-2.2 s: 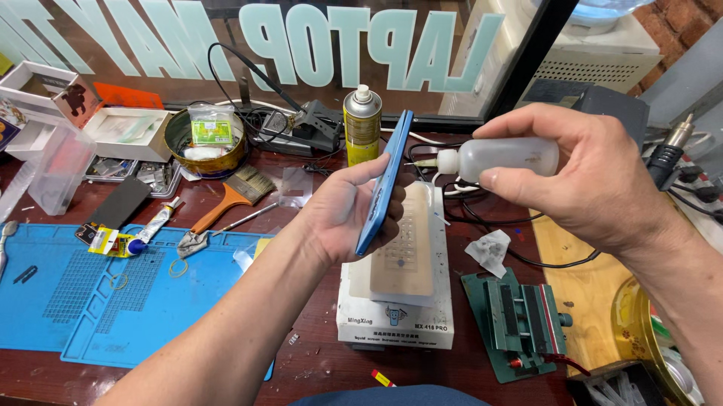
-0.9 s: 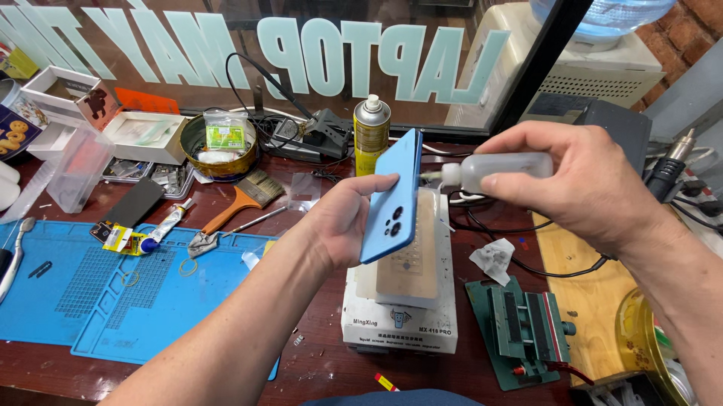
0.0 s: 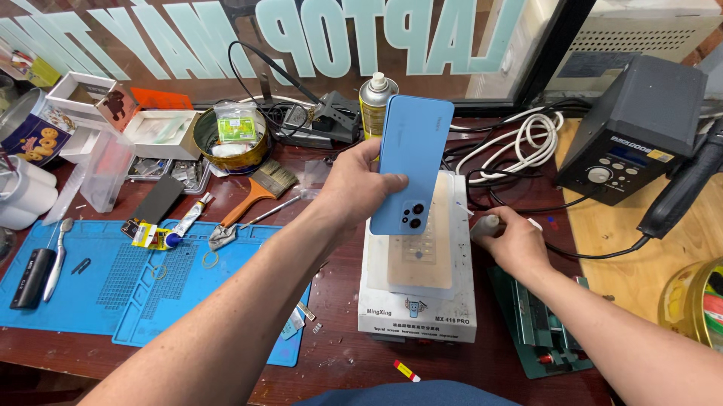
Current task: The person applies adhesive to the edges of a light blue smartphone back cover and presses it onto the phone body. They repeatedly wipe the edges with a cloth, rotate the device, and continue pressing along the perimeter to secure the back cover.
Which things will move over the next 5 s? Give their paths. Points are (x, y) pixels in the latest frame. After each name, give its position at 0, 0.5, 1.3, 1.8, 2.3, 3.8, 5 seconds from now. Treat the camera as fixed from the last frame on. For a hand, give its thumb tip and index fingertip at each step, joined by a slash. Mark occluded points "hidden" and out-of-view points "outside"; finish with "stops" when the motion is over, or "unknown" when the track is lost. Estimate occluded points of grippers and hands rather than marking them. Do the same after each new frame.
light blue smartphone with loose back cover: (410, 166) (416, 170) (424, 169) (425, 169) (421, 168) (415, 169) (410, 170)
right hand: (478, 239)/(488, 216) (493, 193)/(488, 177) (442, 210)/(441, 211) (443, 209)/(443, 212) (442, 208)/(441, 210) (437, 212)/(438, 215) (434, 215)/(433, 214)

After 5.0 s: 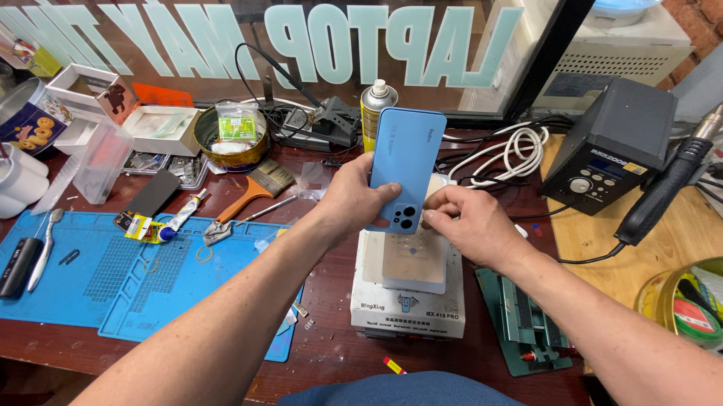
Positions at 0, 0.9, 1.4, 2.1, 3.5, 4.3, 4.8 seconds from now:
light blue smartphone with loose back cover: (404, 170) (404, 170) (403, 171) (402, 170) (399, 178) (386, 179) (381, 183)
left hand: (400, 187)/(397, 169) (401, 186)/(398, 168) (401, 186)/(397, 169) (400, 186)/(397, 168) (377, 154)/(400, 174) (378, 181)/(392, 187) (390, 199)/(387, 190)
right hand: (426, 214)/(426, 213) (431, 213)/(433, 217) (429, 216)/(431, 219) (426, 217)/(428, 220) (421, 172)/(413, 162) (428, 208)/(439, 179) (389, 224)/(412, 191)

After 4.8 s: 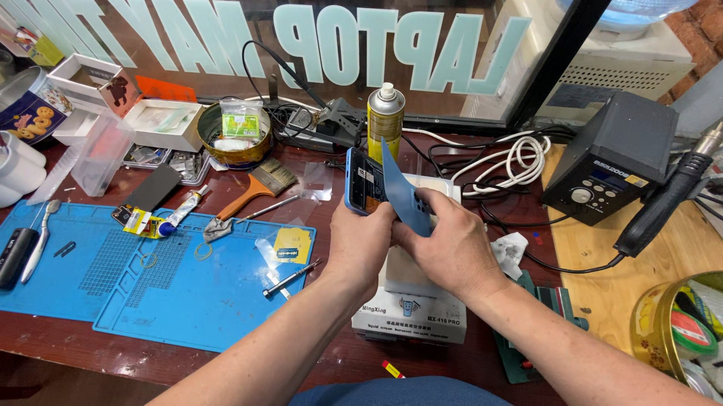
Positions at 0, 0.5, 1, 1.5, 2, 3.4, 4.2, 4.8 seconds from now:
light blue smartphone with loose back cover: (386, 188) (400, 184) (400, 188) (400, 187) (401, 187) (401, 188) (379, 188) (394, 191)
left hand: (395, 205)/(392, 196) (401, 205)/(388, 190) (400, 208)/(391, 189) (401, 208)/(392, 186) (400, 210)/(392, 189) (399, 209)/(393, 191) (396, 201)/(393, 192) (369, 190)/(382, 179)
right hand: (394, 230)/(417, 197) (417, 209)/(425, 230) (423, 205)/(433, 229) (427, 206)/(435, 234) (428, 206)/(437, 233) (431, 203)/(440, 236) (405, 223)/(417, 210) (458, 203)/(447, 192)

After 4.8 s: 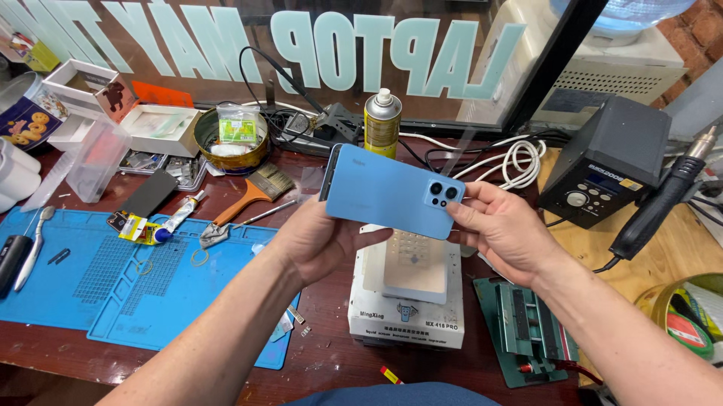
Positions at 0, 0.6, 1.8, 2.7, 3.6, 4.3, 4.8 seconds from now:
light blue smartphone with loose back cover: (391, 192) (397, 217) (395, 205) (393, 206) (403, 208) (396, 203) (394, 203)
small translucent squeeze bottle: (468, 248) (468, 248) (468, 248) (468, 248) (475, 234) (500, 185) (495, 181)
left hand: (367, 192)/(380, 180) (370, 200)/(369, 178) (444, 220)/(417, 188) (447, 219)/(418, 193) (443, 220)/(422, 188) (436, 214)/(415, 178) (435, 213)/(415, 177)
right hand: (455, 204)/(444, 193) (447, 220)/(443, 206) (451, 216)/(449, 203) (445, 197)/(444, 190) (473, 249)/(482, 230) (490, 196)/(492, 172) (487, 192)/(491, 169)

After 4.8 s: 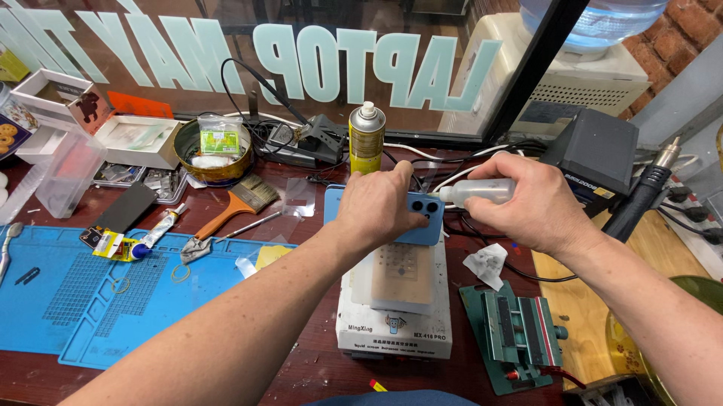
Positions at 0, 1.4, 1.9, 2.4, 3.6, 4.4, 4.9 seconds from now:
light blue smartphone with loose back cover: (383, 215) (388, 219) (385, 217) (386, 217) (407, 185) stops
small translucent squeeze bottle: (480, 193) (461, 252) (461, 248) (461, 248) hidden hidden hidden
thin pry card: hidden hidden (422, 196) (411, 195) (429, 223) (426, 231) (425, 231)
left hand: (424, 225)/(404, 189) (401, 222)/(398, 195) (403, 224)/(397, 196) (393, 218)/(391, 184) (452, 125)/(422, 152) (454, 147)/(424, 153) (452, 146)/(424, 151)
right hand: (473, 204)/(476, 181) (464, 266)/(477, 217) (442, 188)/(431, 163) (432, 201)/(433, 199) (430, 226)/(431, 228) stops

